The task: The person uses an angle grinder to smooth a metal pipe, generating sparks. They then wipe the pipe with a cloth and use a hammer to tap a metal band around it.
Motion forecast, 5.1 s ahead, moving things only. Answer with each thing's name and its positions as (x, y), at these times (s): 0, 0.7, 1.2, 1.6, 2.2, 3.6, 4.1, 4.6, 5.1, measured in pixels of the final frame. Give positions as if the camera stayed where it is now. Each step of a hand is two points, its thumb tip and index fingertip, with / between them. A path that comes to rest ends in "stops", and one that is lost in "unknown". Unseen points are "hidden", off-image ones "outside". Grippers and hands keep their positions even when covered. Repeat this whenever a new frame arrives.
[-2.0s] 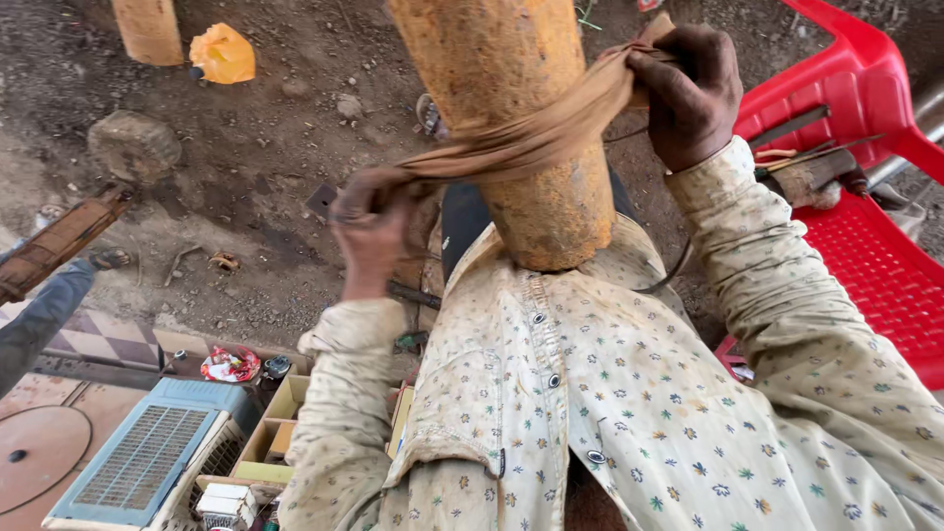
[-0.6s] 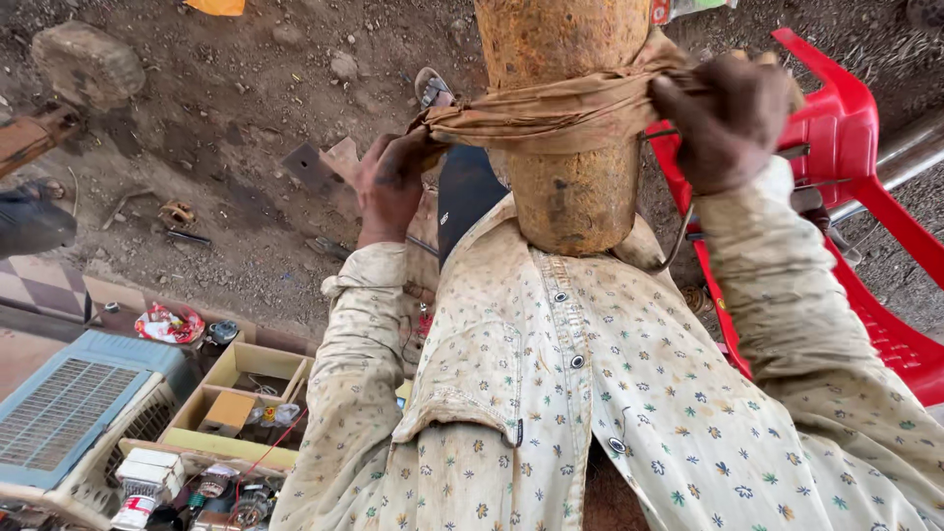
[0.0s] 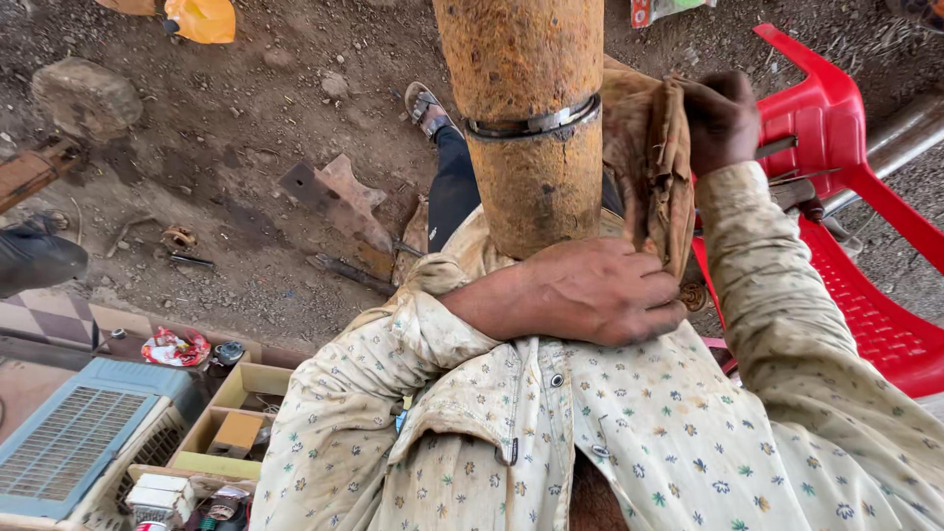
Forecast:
brown cloth rag: (652, 155) (764, 121) (634, 126) (643, 179) (677, 137) (691, 177) (699, 205) (799, 300) (874, 372)
left hand: (643, 320)/(674, 302) (460, 222)/(434, 193) (482, 234)/(472, 165) (501, 219)/(489, 149) (548, 205)/(500, 136) (551, 196)/(523, 125) (559, 189)/(560, 108) (403, 114)/(420, 92) (385, 63)/(406, 56)
right hand: (667, 83)/(664, 61) (838, 114)/(826, 76) (664, 155)/(658, 122) (630, 177)/(636, 151) (634, 178)/(610, 126) (710, 173)/(673, 139) (627, 218)/(667, 180) unknown

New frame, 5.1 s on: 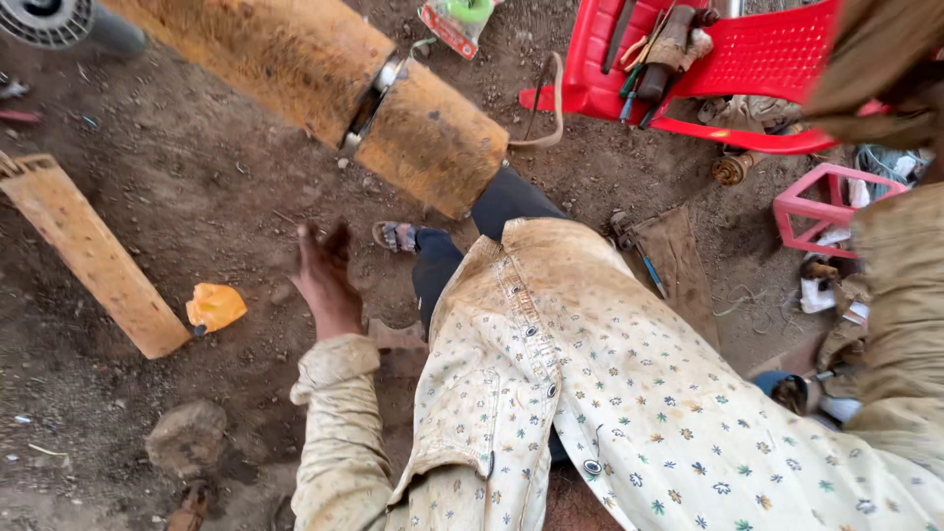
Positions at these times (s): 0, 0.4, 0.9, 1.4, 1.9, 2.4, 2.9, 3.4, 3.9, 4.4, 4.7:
brown cloth rag: (878, 66) (798, 27) (552, 108) stops
dark squeeze bottle with orange nozzle: hidden hidden (687, 28) (690, 26) outside (421, 29) (400, 40) outside outside outside (425, 29)
left hand: (290, 205)/(310, 198) (365, 271)/(364, 267) (451, 338)/(437, 359) (489, 330)/(466, 341) (469, 303)/(458, 312) (416, 308)/(414, 309) (410, 294)/(406, 294) stops
right hand: (883, 69)/(894, 64) (736, 40)/(739, 38) outside outside (471, 4)/outside (444, 80)/outside (417, 84)/(363, 4) (453, 43)/outside (465, 34)/outside (467, 27)/outside (449, 76)/outside

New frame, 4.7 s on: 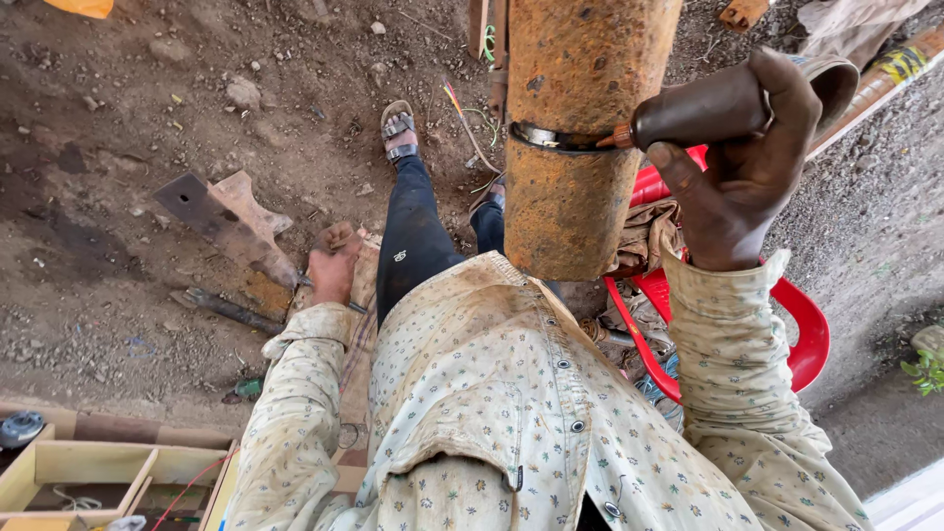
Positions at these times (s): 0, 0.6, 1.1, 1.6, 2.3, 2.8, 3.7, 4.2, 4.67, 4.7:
dark squeeze bottle with orange nozzle: (698, 112) (622, 117) (638, 132) (769, 115) (744, 150) (692, 158) (750, 158) (720, 126) (745, 130) (748, 121)
large rusty pipe with metal band: (580, 125) (580, 125) (580, 125) (580, 125) (580, 125) (580, 125) (580, 125) (579, 138) (561, 119) (564, 119)
left hand: (368, 213)/(352, 202) (369, 218)/(354, 212) (364, 215)/(347, 209) (361, 211)/(345, 204) (353, 203)/(339, 193) (355, 199)/(341, 191) (425, 201)/(417, 181) (575, 245)/(499, 158) (502, 211)/(512, 163) (501, 209)/(510, 164)
right hand: (654, 154)/(756, 79) (596, 147)/(646, 86) (601, 162)/(664, 107) (713, 153)/(843, 84) (684, 170)/(812, 146) (641, 177)/(765, 155) (701, 175)/(829, 144) (731, 154)/(735, 104) (736, 161)/(767, 89) (734, 151)/(776, 79)

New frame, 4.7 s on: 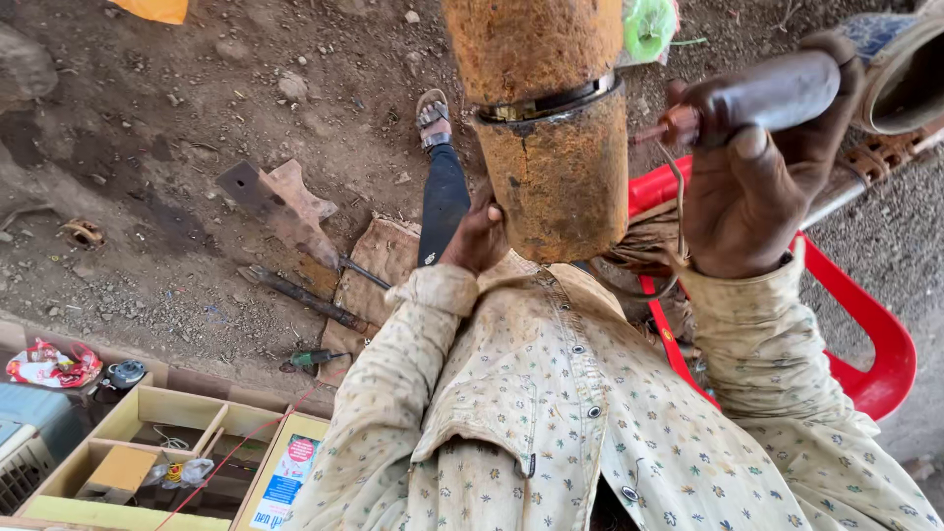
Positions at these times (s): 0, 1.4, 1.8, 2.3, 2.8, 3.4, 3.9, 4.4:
dark squeeze bottle with orange nozzle: (760, 99) (719, 42) (709, 45) (695, 38) (703, 69) (718, 91) (728, 96) (764, 71)
large rusty pipe with metal band: (547, 103) (548, 116) (530, 108) (493, 93) (534, 113) (549, 106) (558, 101) (558, 92)
left hand: (500, 199)/(522, 152) (514, 235)/(519, 166) (497, 245)/(510, 180) (483, 258)/(493, 188) (497, 247)/(516, 186) (498, 215)/(533, 162) (494, 195)/(549, 155) (514, 186)/(536, 152)
right hand: (733, 134)/(802, 46) (699, 92)/outside (683, 85)/outside (672, 83)/outside (645, 133)/(754, 31) (676, 127)/(806, 37) (661, 131)/(792, 66) (723, 115)/(838, 40)

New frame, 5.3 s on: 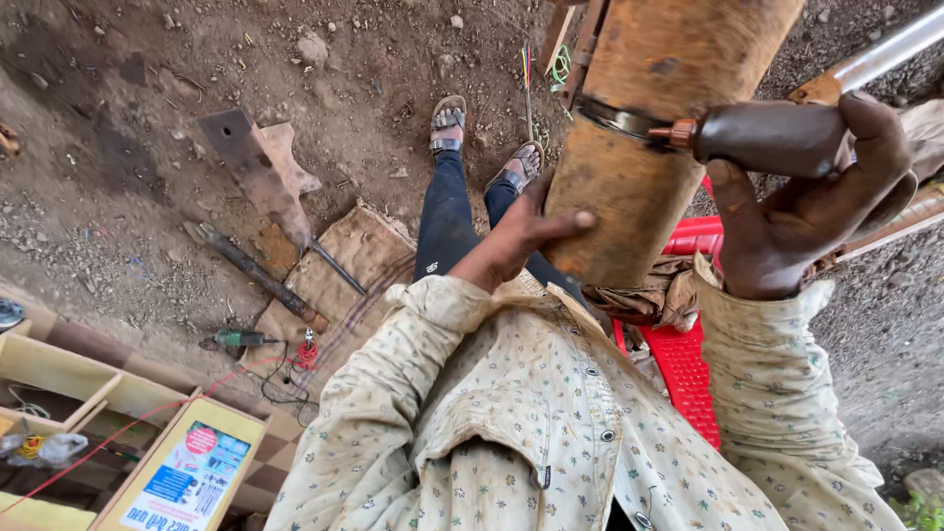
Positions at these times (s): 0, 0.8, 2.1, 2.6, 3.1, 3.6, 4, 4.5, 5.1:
brown cloth rag: (652, 298) (652, 298) (652, 298) (652, 298) (652, 298) (652, 298) (652, 298) (652, 298) (712, 300)
dark squeeze bottle with orange nozzle: (767, 139) (703, 146) (774, 184) (791, 275) (802, 328) (719, 306) (724, 268) (720, 269) (730, 272)
large rusty pipe with metal band: (652, 115) (663, 86) (669, 83) (633, 129) stops
left hand: (589, 219)/(576, 166) (636, 243)/(571, 168) (642, 246)/(618, 218) (570, 182)/(537, 143) (476, 238)/(494, 215) (456, 268)/(422, 254) (437, 279)/(416, 280) (461, 266)/(431, 257) (486, 269)/(465, 261)
right hand: (706, 173)/(841, 116) (674, 157)/(735, 129) (728, 190)/(837, 181) (715, 108)/(733, 97) (841, 339)/(823, 322) (755, 284)/(739, 284) (756, 248)/(735, 253) (768, 272)/(729, 258) (668, 276)/(682, 266)

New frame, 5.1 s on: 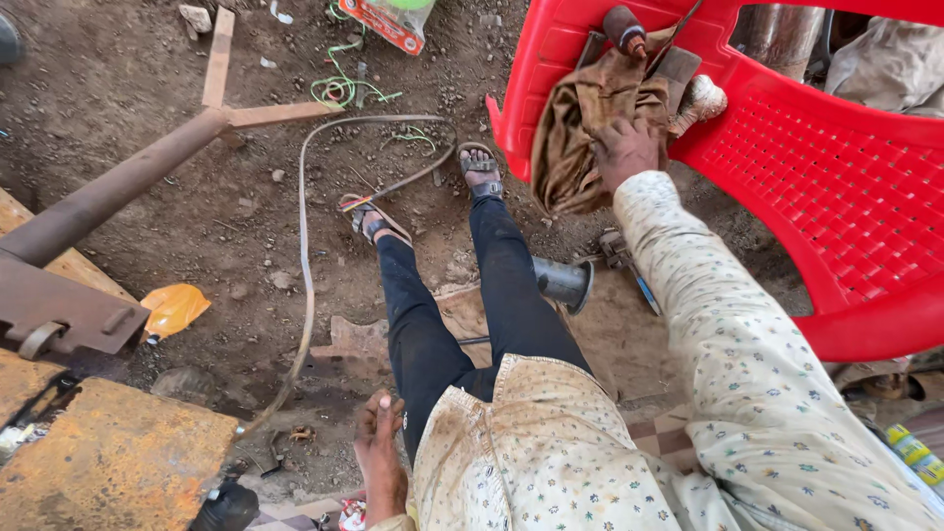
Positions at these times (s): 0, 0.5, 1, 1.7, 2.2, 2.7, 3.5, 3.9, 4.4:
brown cloth rag: (593, 133) (705, 166) (569, 270) (653, 131) (598, 230) hidden hidden hidden hidden
left hand: (384, 382)/(387, 375) (451, 345)/(410, 316) (593, 311)/(619, 264) (504, 333)/(457, 286) (582, 483)/(586, 480) (445, 460)/(455, 458) (481, 424)/(501, 415) (412, 439)/(431, 432) (298, 516)/(309, 497)
right hand: (573, 130)/(574, 99) (742, 124)/(692, 121) (553, 278)/(557, 248) (574, 155)/(589, 140) (521, 314)/(525, 286) (379, 394)/(377, 370) (370, 386)/(364, 370) (306, 399)/(303, 377) (174, 476)/(174, 442)

